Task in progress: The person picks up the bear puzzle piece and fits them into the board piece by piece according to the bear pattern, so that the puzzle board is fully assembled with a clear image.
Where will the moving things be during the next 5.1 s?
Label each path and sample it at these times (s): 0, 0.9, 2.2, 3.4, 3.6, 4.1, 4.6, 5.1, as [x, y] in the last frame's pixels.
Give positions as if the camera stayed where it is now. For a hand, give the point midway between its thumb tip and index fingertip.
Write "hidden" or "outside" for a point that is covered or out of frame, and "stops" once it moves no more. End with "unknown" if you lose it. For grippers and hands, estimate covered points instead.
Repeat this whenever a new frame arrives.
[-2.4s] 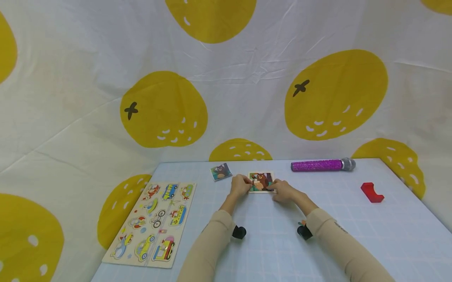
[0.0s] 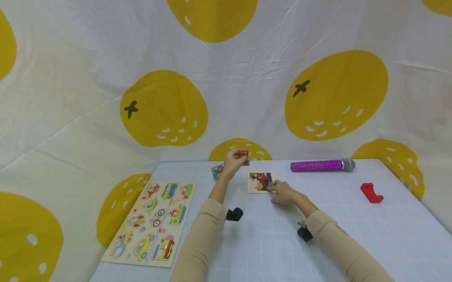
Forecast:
green and brown bear puzzle piece: [245, 159] [252, 165] [251, 181] [252, 181] [252, 181] [253, 179] stops
left hand: [247, 155] [250, 162] [249, 180] [249, 181] [249, 181] [251, 181] [252, 184] [254, 180]

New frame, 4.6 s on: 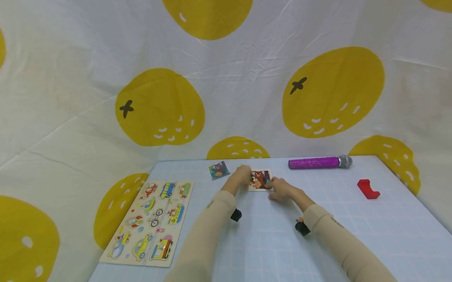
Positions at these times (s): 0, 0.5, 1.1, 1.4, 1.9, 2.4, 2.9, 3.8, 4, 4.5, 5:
right hand: [267, 194] [267, 194] [267, 195] [265, 195] [267, 192] [259, 179] [251, 182] [251, 184] [252, 182] [255, 189] [278, 188]

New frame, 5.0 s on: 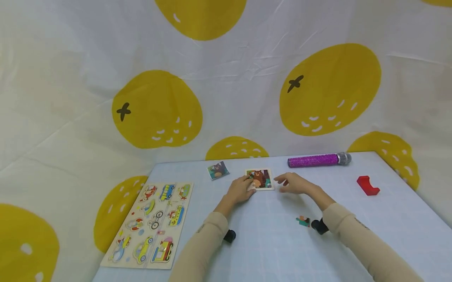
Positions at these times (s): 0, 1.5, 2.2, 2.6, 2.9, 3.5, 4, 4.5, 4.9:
teal and orange bear puzzle piece: [304, 221] [276, 169] [251, 183] stops
right hand: [277, 187] [276, 168] [253, 182] [253, 183] [253, 183] [251, 188] [252, 187] [254, 187] [256, 190]

